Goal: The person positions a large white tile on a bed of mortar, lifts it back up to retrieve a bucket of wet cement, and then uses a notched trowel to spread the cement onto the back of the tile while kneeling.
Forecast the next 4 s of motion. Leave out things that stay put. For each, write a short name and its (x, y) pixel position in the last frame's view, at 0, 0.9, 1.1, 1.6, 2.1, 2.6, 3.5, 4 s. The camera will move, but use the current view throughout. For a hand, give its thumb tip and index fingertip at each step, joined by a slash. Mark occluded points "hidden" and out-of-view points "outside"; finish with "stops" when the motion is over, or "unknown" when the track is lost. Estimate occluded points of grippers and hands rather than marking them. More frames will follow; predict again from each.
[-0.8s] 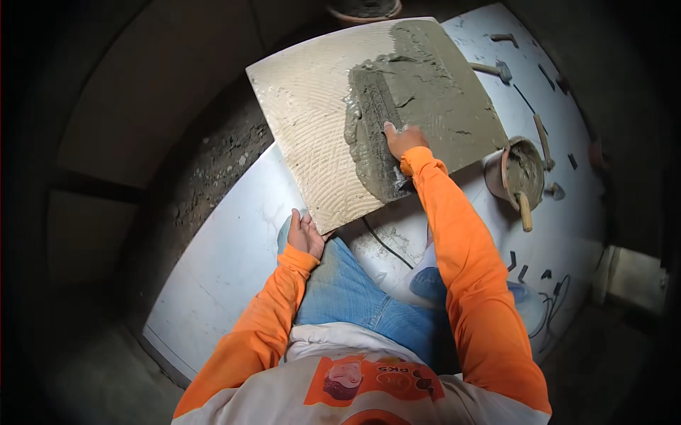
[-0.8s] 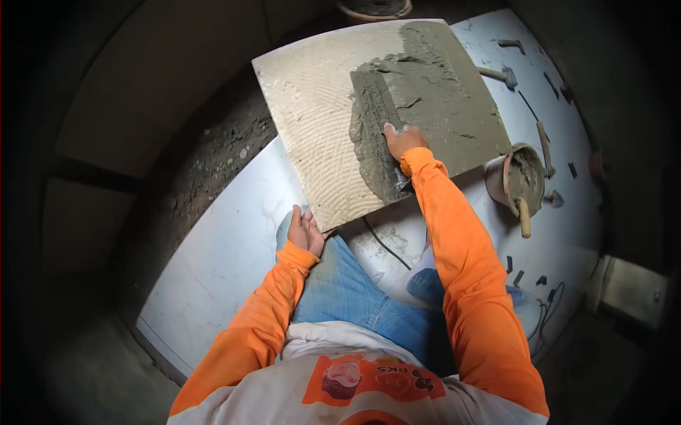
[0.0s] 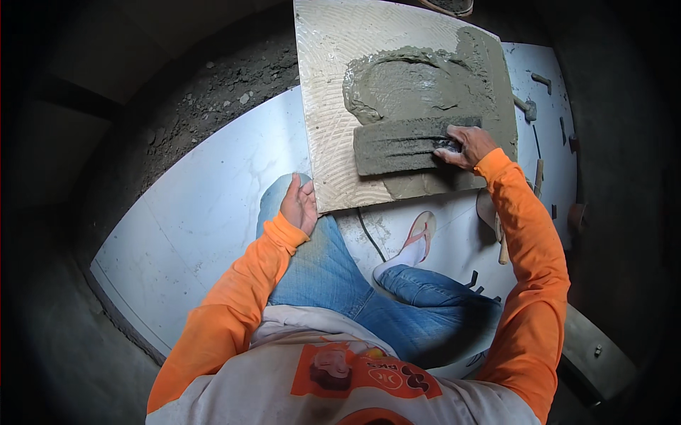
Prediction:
long rectangular trowel: (419, 145) (425, 102) (391, 116) (394, 170) (417, 110) (392, 159) (396, 132) (384, 123)
right hand: (440, 153)/(456, 141) (442, 105)/(456, 94) (407, 117)/(420, 105) (409, 171)/(425, 157) (427, 122)/(448, 120) (403, 166)/(423, 157) (411, 140)/(434, 134) (395, 126)/(417, 118)

